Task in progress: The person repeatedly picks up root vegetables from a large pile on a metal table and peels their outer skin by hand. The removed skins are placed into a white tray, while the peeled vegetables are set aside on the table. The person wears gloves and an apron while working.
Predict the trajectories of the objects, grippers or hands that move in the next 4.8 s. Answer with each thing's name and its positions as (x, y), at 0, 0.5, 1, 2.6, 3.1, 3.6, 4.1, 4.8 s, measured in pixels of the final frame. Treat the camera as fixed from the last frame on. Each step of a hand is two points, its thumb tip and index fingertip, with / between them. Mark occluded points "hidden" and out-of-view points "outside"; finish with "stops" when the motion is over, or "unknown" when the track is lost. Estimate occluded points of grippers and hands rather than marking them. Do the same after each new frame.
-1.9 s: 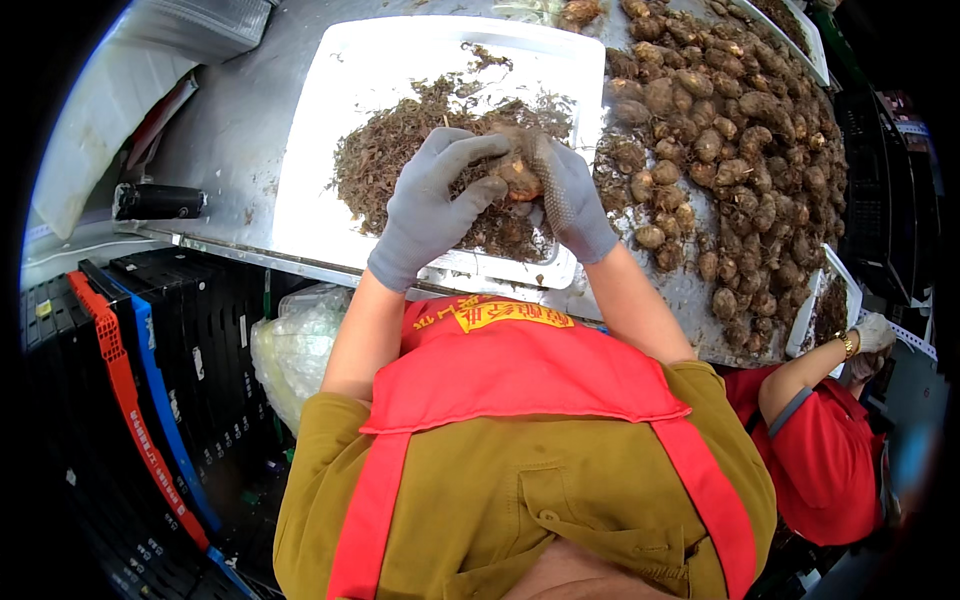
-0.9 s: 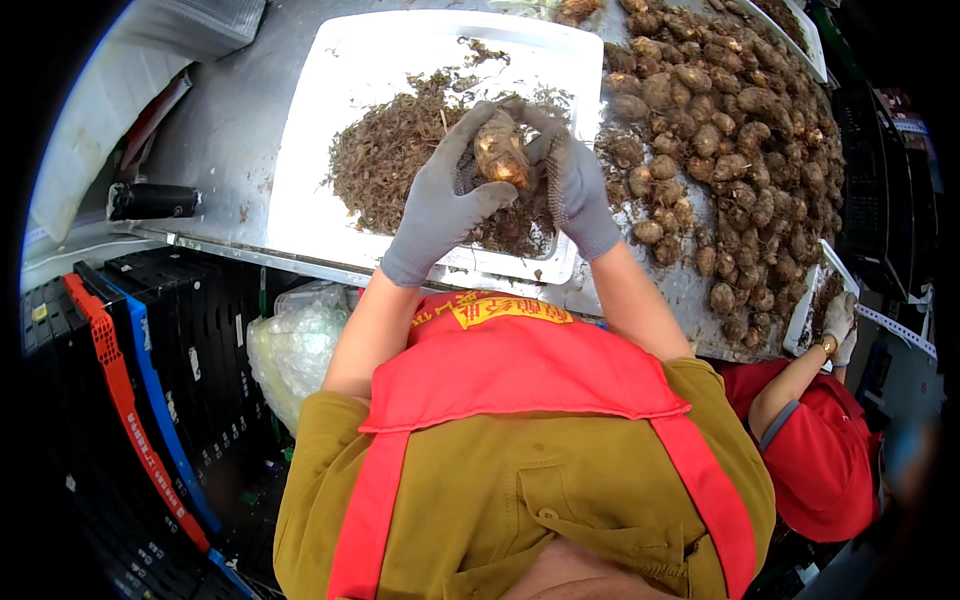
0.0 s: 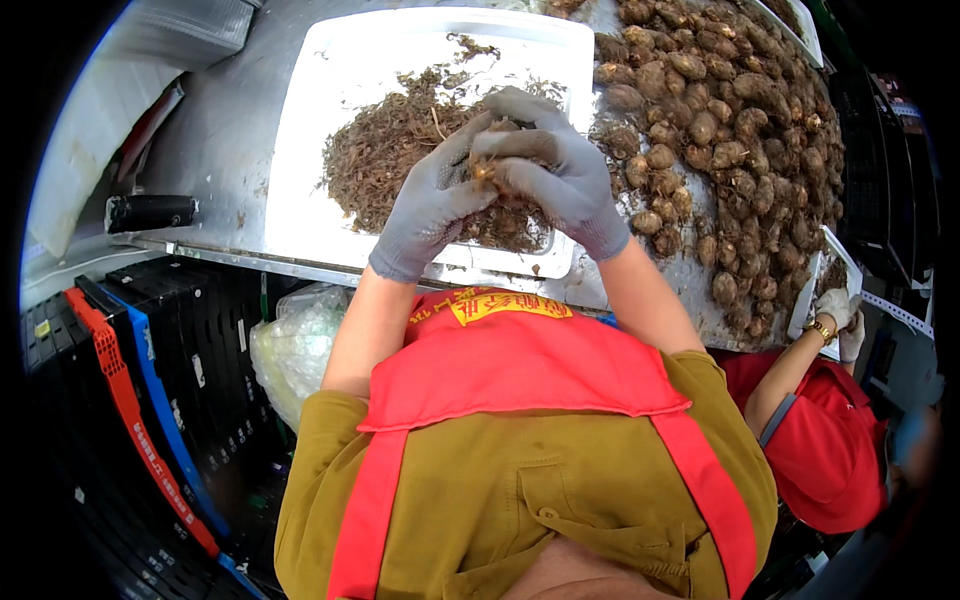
large brown taro root with pale tip: (492, 157) (498, 161) (496, 168) (484, 154) (473, 155) (479, 162) (471, 166) (462, 186)
left hand: (495, 187)/(495, 123) (489, 171)/(501, 129) (466, 138)/(494, 169) (445, 134)/(482, 119) (434, 125)/(487, 124) (427, 126)/(485, 126) (426, 125)/(478, 122) (415, 135)/(460, 131)
right hand: (509, 163)/(495, 146) (515, 167)/(495, 119) (525, 120)/(521, 129) (522, 125)/(519, 113) (514, 87)/(514, 103) (501, 108)/(489, 103) (486, 143)/(473, 125) (462, 173)/(460, 140)

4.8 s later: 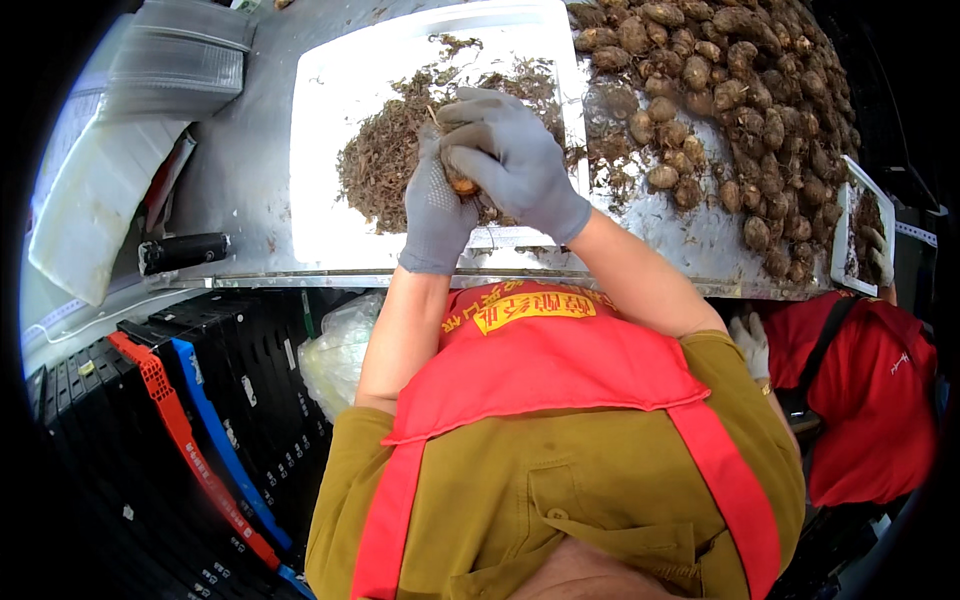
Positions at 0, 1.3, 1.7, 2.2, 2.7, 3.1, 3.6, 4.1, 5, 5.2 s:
large brown taro root with pale tip: (463, 169) (550, 186) (659, 314) (664, 315) (629, 291) (632, 285) (640, 303) (659, 305) (655, 152) (648, 157)
left hand: (412, 133)/(454, 121) (468, 178)/(452, 134) (419, 259)/(423, 248) (434, 251)/(428, 249) (436, 242)/(428, 245) (435, 241)/(424, 245) (434, 242)/(421, 246) (435, 246)/(426, 250) (448, 255)/(442, 258) (449, 257)/(442, 260)
right hand: (456, 155)/(449, 126) (536, 220)/(537, 158) (675, 306)/(649, 289) (656, 328)/(659, 295) (662, 284)/(628, 285) (655, 275)/(634, 278) (666, 303)/(641, 294) (688, 303)/(655, 286) (672, 172)/(658, 132) (662, 166)/(648, 136)

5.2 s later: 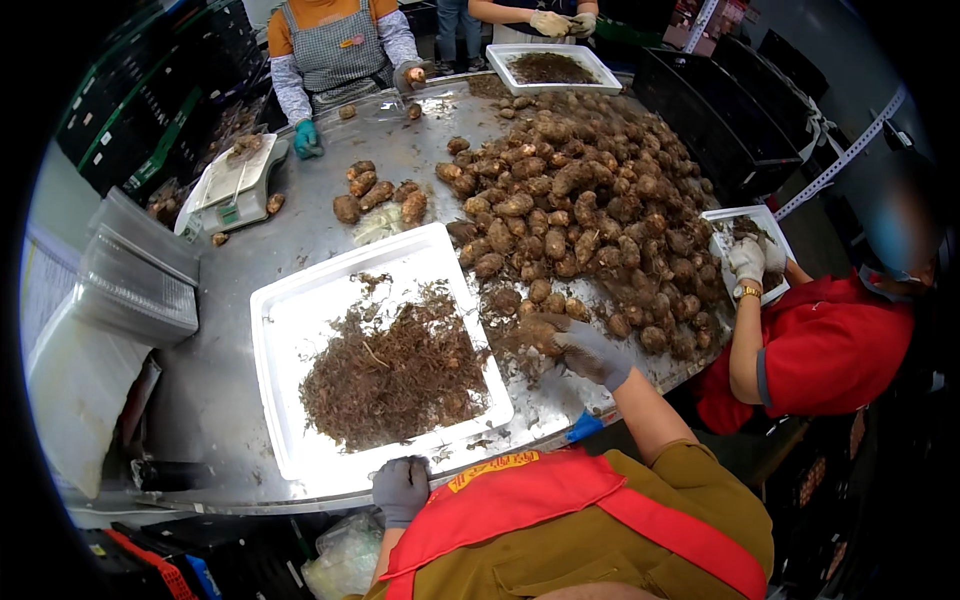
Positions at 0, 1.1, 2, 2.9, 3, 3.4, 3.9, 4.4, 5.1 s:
large brown taro root with pale tip: (540, 333) (559, 307) hidden hidden hidden hidden hidden hidden hidden
oval brown taro root: hidden hidden hidden hidden hidden (509, 211) (509, 211) (502, 220) (492, 232)
left hand: (417, 465)/(411, 469) (417, 466)/(411, 467) (410, 464)/(407, 468) (411, 460)/(406, 466) (411, 459)/(406, 464) (411, 466)/(405, 472) (413, 464)/(412, 473) (413, 409)/(423, 410) (446, 289)/(448, 281)
right hand: (552, 335)/(535, 316) (577, 314)/(563, 285) (662, 145)/(656, 142) (489, 239)/(494, 225) (464, 232)/(469, 216) (476, 279)/(474, 249) (512, 272)/(517, 263) (475, 214)/(480, 191) (515, 216)/(487, 235)

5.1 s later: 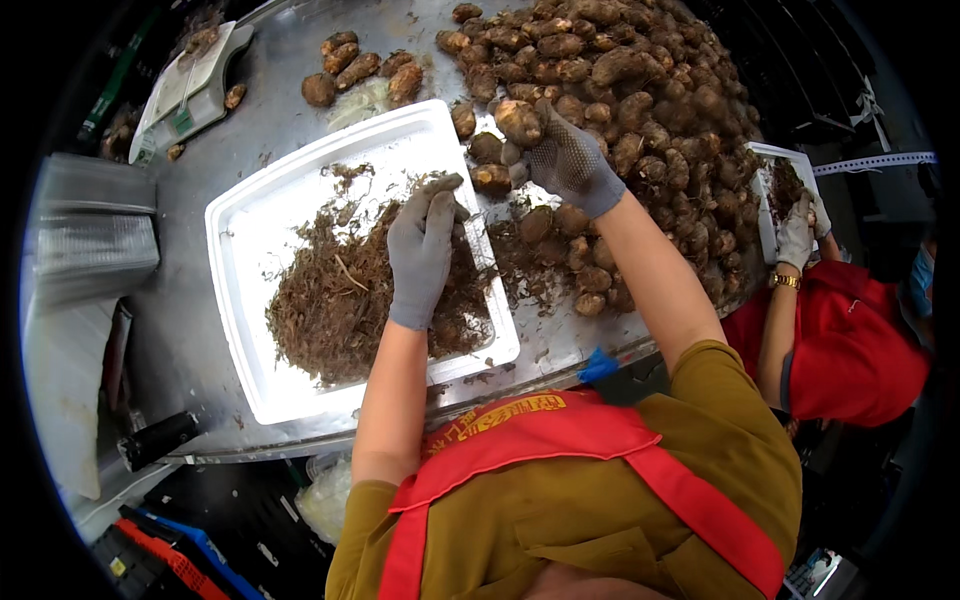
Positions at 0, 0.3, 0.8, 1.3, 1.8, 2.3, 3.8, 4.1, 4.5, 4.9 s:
oval brown taro root: (519, 123) (459, 191) (432, 196) (379, 40) hidden hidden hidden hidden hidden hidden
small tan taro root: (463, 120) (463, 120) (463, 120) (463, 120) (489, 104) (485, 131) (447, 184) (381, 94) (329, 121) (329, 121)
left hand: (445, 195)/(447, 180) (484, 204)/(452, 147) (392, 178)/(446, 180) (414, 184)/(449, 179) (418, 188)/(442, 179) (436, 182)/(427, 162) (411, 179)/(449, 197) (416, 186)/(446, 201) stops
right hand: (547, 103)/(506, 123) (491, 145)/(473, 177) (438, 203)/(434, 154) (431, 50)/(439, 59) (496, 93)/(488, 86) (506, 106)/(478, 121) (459, 156)/(445, 158) (396, 107)/(394, 95) (526, 108)/(528, 111) (523, 161)/(537, 144)

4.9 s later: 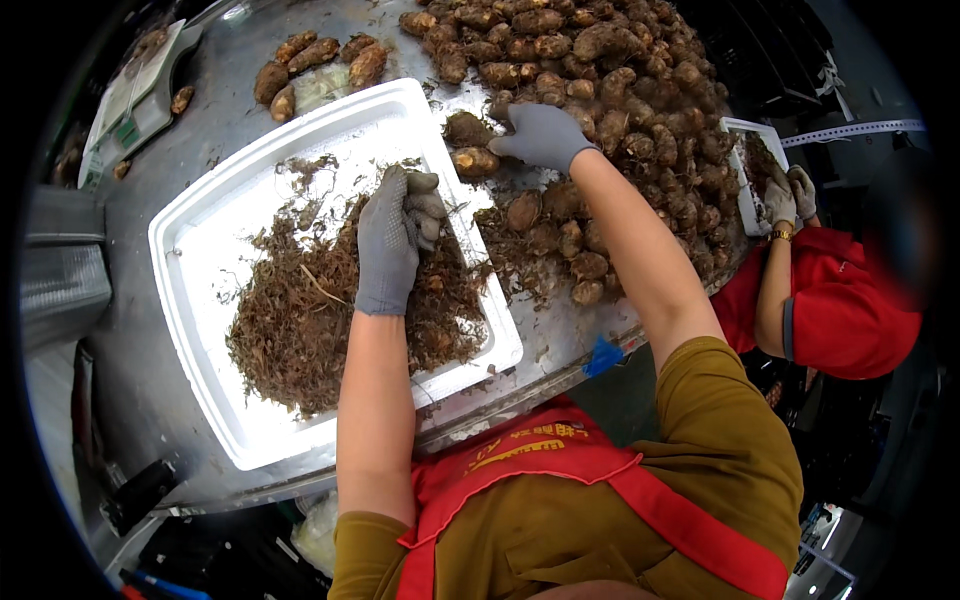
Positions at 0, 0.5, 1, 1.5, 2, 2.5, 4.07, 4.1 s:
dark hairy taro root: (466, 129) (479, 124) (442, 167) (426, 188) (441, 192) (376, 313) (289, 435) (277, 435)
left hand: (391, 172)/(428, 185) (405, 173)/(439, 184) (425, 174)/(440, 152) (451, 192)/(438, 169) (454, 191)/(431, 158) (399, 298)/(361, 225) (317, 367)/(282, 277) (311, 373)/(288, 283)
right hand: (500, 144)/(512, 126) (469, 135)/(487, 115) (453, 181)/(453, 122) (447, 142)/(446, 144) (457, 137)/(456, 144) (388, 263)/(375, 237) (307, 323)/(286, 301) (306, 326)/(288, 304)

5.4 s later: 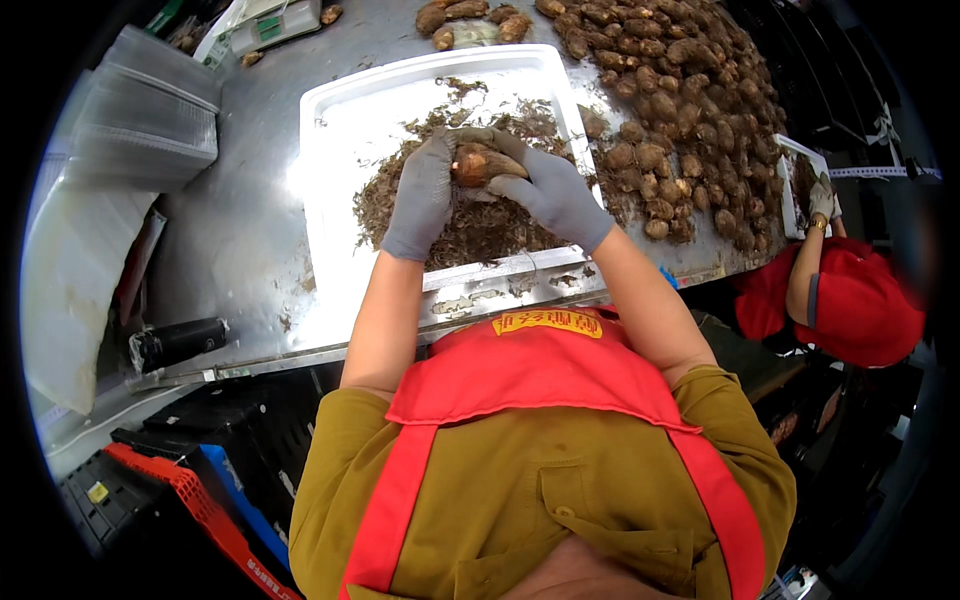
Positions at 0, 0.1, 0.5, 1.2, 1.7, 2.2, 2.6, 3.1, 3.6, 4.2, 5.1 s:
dark hairy taro root: (474, 165) (483, 154) (491, 161) (507, 165) (516, 166) (521, 150) (513, 141) (495, 162) (488, 164) (481, 167) (461, 165)
left hand: (446, 134)/(482, 137) (450, 133)/(471, 128) (476, 168)/(469, 154) (492, 193)/(486, 179) (494, 182)/(488, 155) (493, 168)/(489, 150) (501, 186)/(496, 177) (493, 174)/(492, 147) (511, 188)/(477, 141) (497, 195)/(464, 144) (461, 178)/(447, 138)
right hand: (495, 184)/(493, 135) (500, 178)/(498, 137) (506, 182)/(497, 145) (535, 175)/(500, 153) (543, 176)/(511, 149) (543, 167)/(531, 129) (533, 166)/(527, 113) (516, 176)/(502, 133) (529, 136)/(527, 141) (529, 125)/(533, 141) (505, 145)/(493, 129)

